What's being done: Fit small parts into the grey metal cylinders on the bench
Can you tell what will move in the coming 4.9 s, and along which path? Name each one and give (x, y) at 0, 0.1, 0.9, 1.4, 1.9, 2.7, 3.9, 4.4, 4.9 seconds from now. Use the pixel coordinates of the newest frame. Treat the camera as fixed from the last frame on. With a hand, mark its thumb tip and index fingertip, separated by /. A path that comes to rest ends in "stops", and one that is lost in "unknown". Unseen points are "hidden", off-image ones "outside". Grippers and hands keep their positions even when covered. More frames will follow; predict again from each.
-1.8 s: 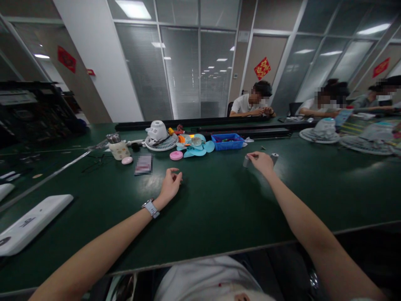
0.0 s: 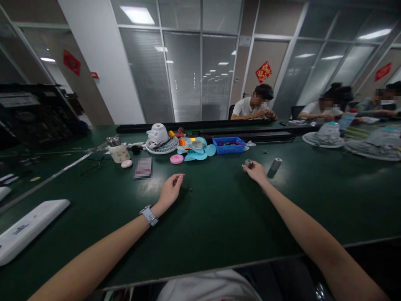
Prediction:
short grey metal cylinder: hidden (247, 164) (246, 166) (246, 166) (246, 166) (200, 189) (251, 164) stops
small dark metal part: (190, 190) (190, 190) (210, 178) (245, 155) hidden hidden (188, 190) (222, 172) (249, 157)
left hand: (184, 179)/(186, 178) (180, 177)/(181, 176) (180, 177)/(179, 178) (180, 178)/(179, 178) (180, 178)/(180, 178) (203, 185)/(203, 182) (176, 174)/(171, 173) stops

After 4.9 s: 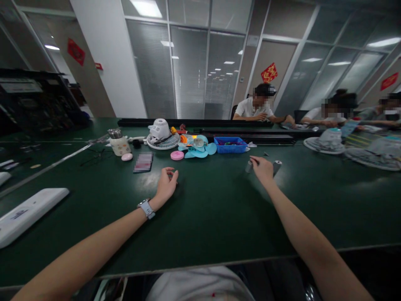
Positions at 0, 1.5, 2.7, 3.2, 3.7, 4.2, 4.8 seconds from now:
short grey metal cylinder: (249, 166) (199, 188) hidden (257, 169) (257, 169) (257, 169) (230, 178)
small dark metal part: (250, 157) hidden (188, 189) (187, 188) (255, 159) hidden hidden
left hand: (177, 172)/(173, 170) (197, 186)/(200, 184) (181, 174)/(181, 174) (181, 174)/(180, 176) (183, 175)/(181, 176) (183, 176)/(182, 176) (192, 182)/(191, 176)
right hand: (254, 159)/(251, 156) (193, 196)/(193, 187) (240, 168)/(248, 155) (195, 189)/(186, 188) (258, 161)/(256, 157) (259, 160)/(257, 158) unknown

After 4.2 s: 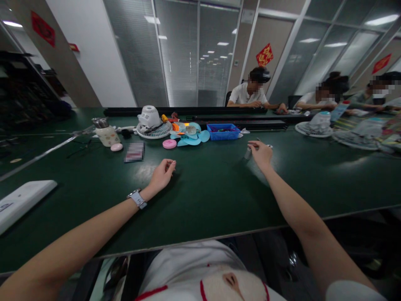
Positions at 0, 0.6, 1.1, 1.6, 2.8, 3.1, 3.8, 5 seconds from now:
short grey metal cylinder: (248, 153) (222, 163) (194, 173) (209, 162) (241, 154) (247, 153) (247, 153) (194, 171)
left hand: (176, 162)/(175, 164) (185, 168)/(184, 162) (193, 171)/(196, 168) unknown

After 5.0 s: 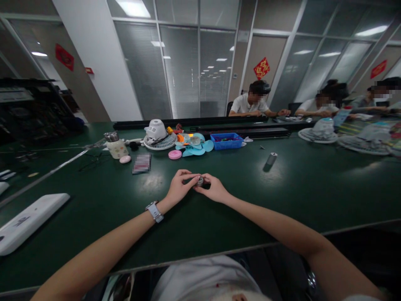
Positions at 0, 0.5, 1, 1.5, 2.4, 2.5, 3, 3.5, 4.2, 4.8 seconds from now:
short grey metal cylinder: (200, 181) (200, 181) (256, 159) (256, 161) (256, 161) (256, 161) (256, 161) (221, 165) (198, 184) (255, 159)
small dark metal part: hidden (196, 171) (191, 185) (191, 185) hidden hidden hidden hidden (195, 173) (189, 186)
left hand: (198, 179)/(199, 175) (194, 173)/(195, 173) (186, 175)/(187, 173) (183, 175)/(184, 175) (184, 174)/(184, 175) (183, 174)/(183, 174) (183, 174)/(182, 174) (191, 177)/(191, 172) (193, 175)/(194, 174) (176, 173)/(179, 169)
right hand: (195, 189)/(197, 180) (195, 190)/(196, 181) (250, 159)/(254, 157) (204, 179)/(201, 170) (258, 152)/(259, 151) (260, 154)/(260, 154) (259, 155)/(260, 156) (219, 168)/(221, 163) (195, 191)/(195, 182) (251, 158)/(258, 157)

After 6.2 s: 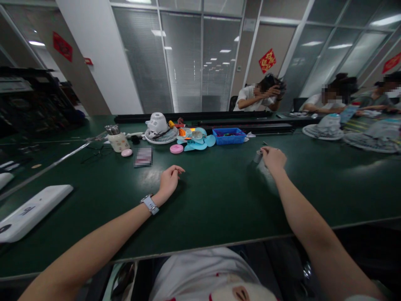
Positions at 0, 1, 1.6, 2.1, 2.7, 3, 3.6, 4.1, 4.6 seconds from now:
short grey metal cylinder: (258, 156) (259, 155) (200, 178) (198, 178) (259, 155) stops
small dark metal part: hidden hidden hidden (191, 170) (190, 179) (190, 179) hidden hidden hidden
left hand: (177, 171)/(183, 172) (178, 171)/(185, 171) (201, 177)/(203, 173) (192, 171)/(192, 171) (185, 169)/(186, 168) (184, 167)/(185, 168) (186, 169)/(186, 170) stops
right hand: (263, 149)/(262, 149) (253, 155)/(259, 153) (196, 185)/(196, 180) (195, 186)/(195, 178) (254, 156)/(261, 154) (218, 166)/(220, 153) (240, 152)/(236, 150) (262, 148)/(259, 146) (254, 154)/(260, 149)

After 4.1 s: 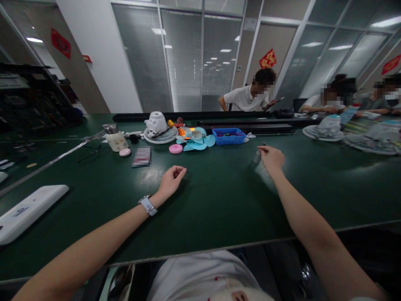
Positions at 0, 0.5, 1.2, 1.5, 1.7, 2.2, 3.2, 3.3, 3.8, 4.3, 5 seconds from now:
short grey metal cylinder: (258, 156) (258, 155) (198, 178) (196, 177) (207, 169) (260, 156) (258, 158) (258, 158) (258, 158) (260, 155) (196, 178)
small dark metal part: hidden hidden hidden (190, 165) (190, 176) (187, 179) hidden hidden hidden hidden hidden
left hand: (186, 169)/(184, 171) (186, 170)/(185, 171) (197, 175)/(199, 173) (189, 167)/(191, 167) (188, 175)/(189, 175) (181, 168)/(184, 167) (182, 168)/(183, 169) (182, 168)/(183, 169) (182, 169)/(183, 170) (183, 169)/(183, 170) (196, 174)/(198, 173)
right hand: (262, 149)/(259, 147) (254, 154)/(261, 150) (193, 185)/(195, 162) (192, 186)/(193, 165) (206, 174)/(209, 156) (254, 157)/(261, 149) (261, 150)/(255, 145) (261, 151)/(255, 146) (263, 151)/(257, 145) (256, 154)/(262, 147) (191, 187)/(191, 164)

